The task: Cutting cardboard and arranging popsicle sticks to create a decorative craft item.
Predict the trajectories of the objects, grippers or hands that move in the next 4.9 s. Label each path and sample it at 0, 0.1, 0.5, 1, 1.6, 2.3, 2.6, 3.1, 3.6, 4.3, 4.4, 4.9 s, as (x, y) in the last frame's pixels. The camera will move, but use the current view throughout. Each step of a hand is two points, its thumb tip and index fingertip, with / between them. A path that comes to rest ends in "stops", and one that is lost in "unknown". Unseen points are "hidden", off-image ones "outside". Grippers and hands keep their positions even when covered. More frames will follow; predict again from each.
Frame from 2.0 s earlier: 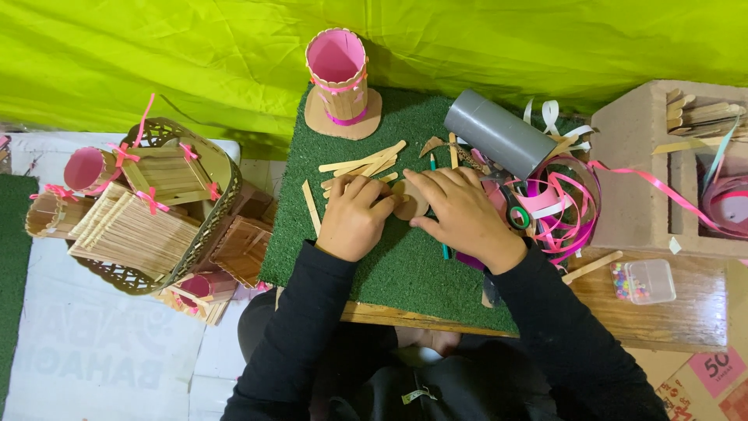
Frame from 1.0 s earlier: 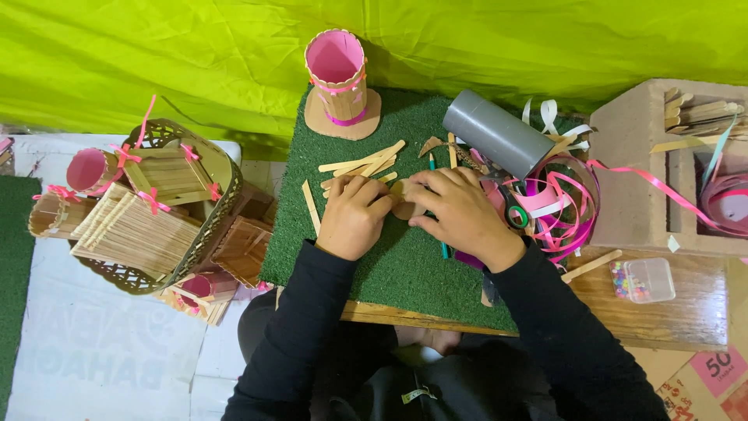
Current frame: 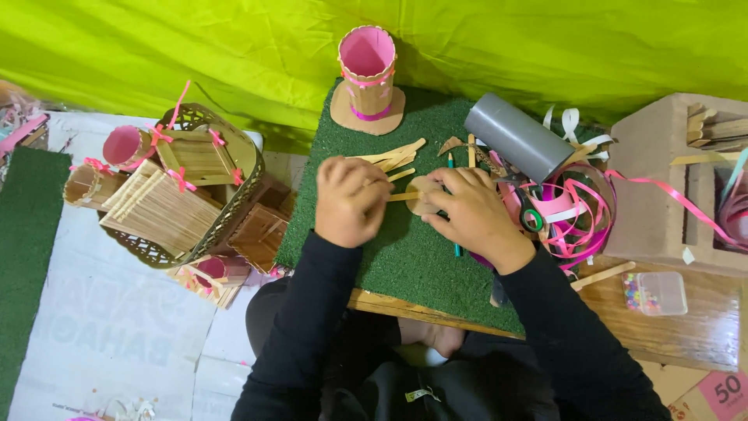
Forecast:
round cardboard disc: (423, 196) (422, 196) (424, 197) (424, 195) (425, 196) (427, 196) (425, 194) (425, 194) (431, 211) stops
left hand: (385, 186)/(387, 191) (405, 195)/(403, 201) (396, 205)/(405, 202) (407, 198)/(410, 201) (409, 199)/(411, 200) (410, 199)/(411, 202) (411, 197)/(412, 200) (412, 197)/(410, 201) (409, 199)/(410, 201) (416, 204)/(419, 213) (414, 204)/(416, 215) (413, 230)/(423, 213)
right hand: (424, 217)/(429, 201) (425, 216)/(428, 201) (426, 218)/(429, 202) (428, 215)/(426, 196) (430, 215)/(423, 189) (429, 214)/(424, 184) (428, 214)/(425, 196) (427, 213)/(432, 203) (406, 153)/(411, 156) (435, 186)/(439, 160) stops

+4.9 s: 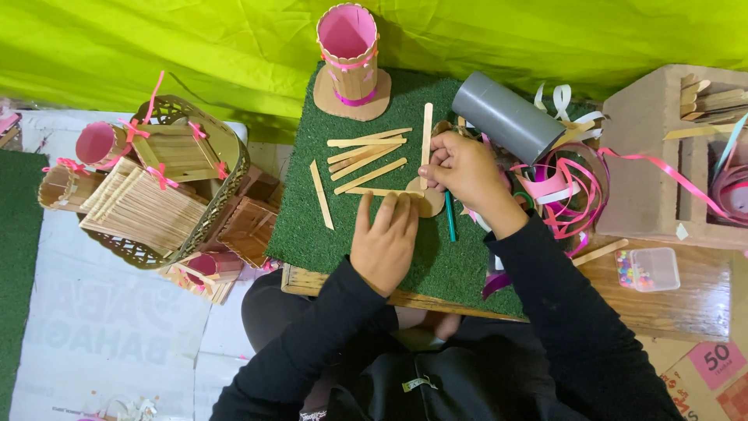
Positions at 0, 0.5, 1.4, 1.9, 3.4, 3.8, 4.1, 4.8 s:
wooden popsicle stick: (427, 145) (426, 147) (429, 150) (429, 151) hidden (413, 211) (413, 211) (415, 176)
bunch of popsicle sticks: (367, 152) (367, 152) (367, 152) (367, 152) (343, 146) (349, 149) (359, 147) (359, 147)
left hand: (407, 218)/(417, 200) (411, 223)/(421, 197) (411, 220)/(424, 196) (417, 214)/(427, 189) (421, 216)/(425, 197) stops
right hand: (425, 171)/(429, 146) (423, 169)/(428, 151) (423, 175)/(429, 158) (422, 174)/(430, 157) (360, 151)/(369, 142) (368, 155)/(365, 137) (425, 167)/(431, 162) (423, 174)/(423, 167)

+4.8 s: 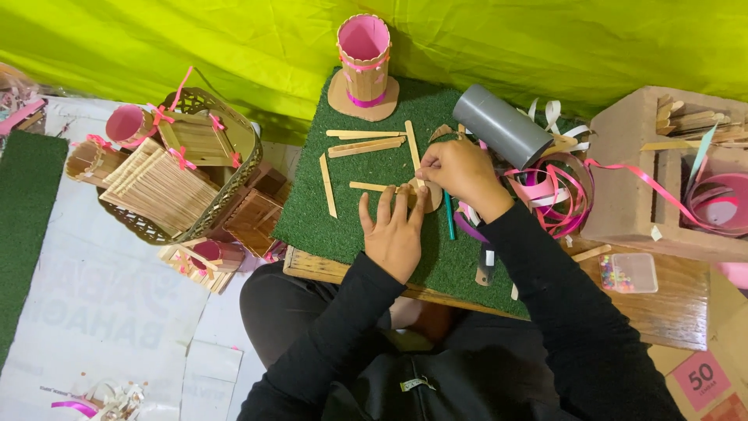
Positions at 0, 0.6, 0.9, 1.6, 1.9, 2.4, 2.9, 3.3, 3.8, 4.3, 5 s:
wooden popsicle stick: (414, 153) (409, 153) (408, 155) (412, 153) hidden hidden hidden (411, 154) (411, 154) (405, 156) (396, 159)
bunch of popsicle sticks: (366, 143) (366, 143) (366, 143) (366, 143) (359, 144) (360, 143) (355, 141) (431, 131) stops
right hand: (422, 174)/(423, 167) (417, 174)/(419, 168) (416, 170)/(419, 166) (412, 167)/(417, 154) (387, 146)/(394, 144) (378, 154)/(381, 139) (377, 146)/(377, 141) (437, 144)/(454, 146) (439, 147)/(439, 123) (417, 174)/(413, 164) (412, 179)/(409, 168)

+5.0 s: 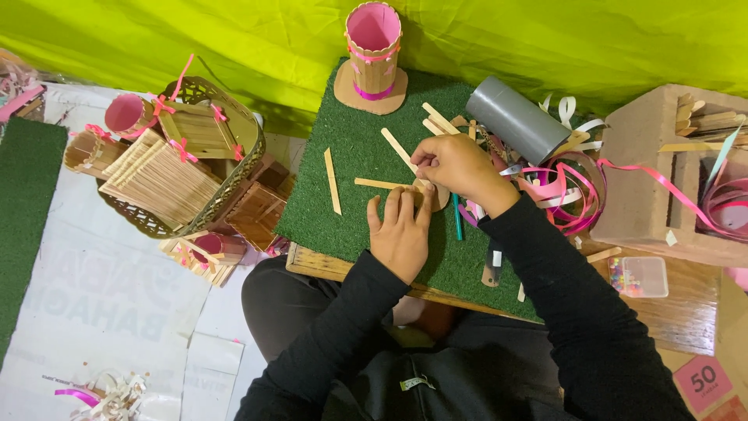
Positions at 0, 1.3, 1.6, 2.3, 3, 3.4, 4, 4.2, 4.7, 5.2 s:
left hand: (418, 214)/(429, 188) (404, 212)/(415, 188) (404, 211)/(416, 186) (403, 211)/(415, 185) (400, 206)/(415, 183) (396, 205)/(410, 187) stops
right hand: (420, 176)/(417, 164) (440, 178)/(438, 160) (459, 152)/(464, 149) (456, 148)/(459, 144) (423, 179)/(421, 176) (420, 179)/(418, 175) (424, 180)/(415, 180) stops

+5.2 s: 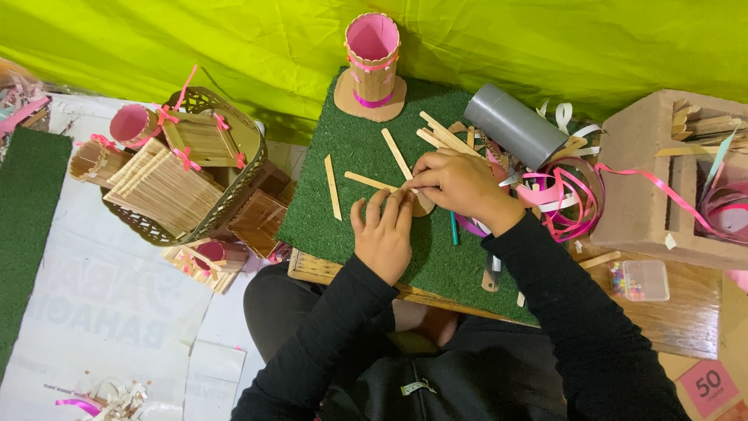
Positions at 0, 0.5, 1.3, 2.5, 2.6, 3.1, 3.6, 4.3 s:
wooden popsicle stick: (376, 184) (376, 184) (375, 184) (375, 184) (374, 184) (374, 184) (351, 177) (351, 177)
left hand: (399, 213)/(411, 196) (405, 211)/(413, 198) (410, 216)/(415, 199) (411, 209)/(415, 199) (409, 211)/(415, 200) (410, 207)/(413, 199) (409, 186)/(408, 188) (413, 190)/(409, 196)
right hand: (422, 189)/(414, 187) (422, 188)/(419, 188) (456, 150)/(458, 153) (431, 166)/(425, 156) (429, 164)/(425, 159) (426, 165)/(423, 160) (426, 166)/(425, 161) (450, 142)/(453, 143)

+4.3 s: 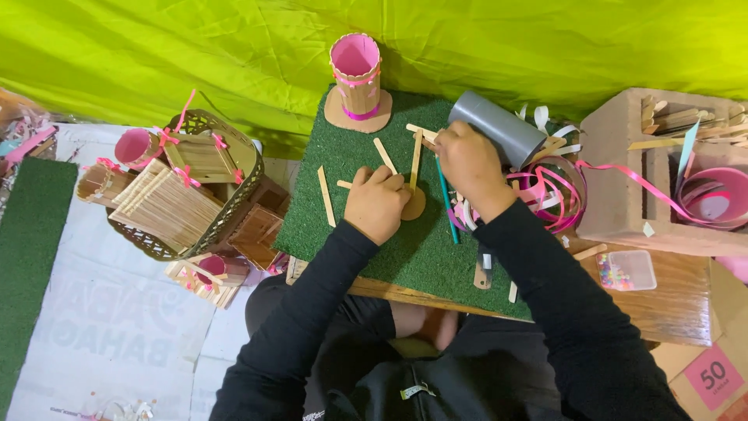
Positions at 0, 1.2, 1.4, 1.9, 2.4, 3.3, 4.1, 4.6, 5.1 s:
wooden popsicle stick: hidden hidden (440, 191) (443, 209) (437, 213) (441, 195) (439, 197) (427, 198) (440, 196)
right hand: (436, 148)/(440, 149) (452, 157)/(449, 149) (442, 183)/(433, 168) (451, 208)/(438, 192) (442, 211)/(429, 202) (452, 186)/(430, 195) (444, 194)/(434, 198) (437, 201)/(436, 205) (443, 147)/(449, 158)

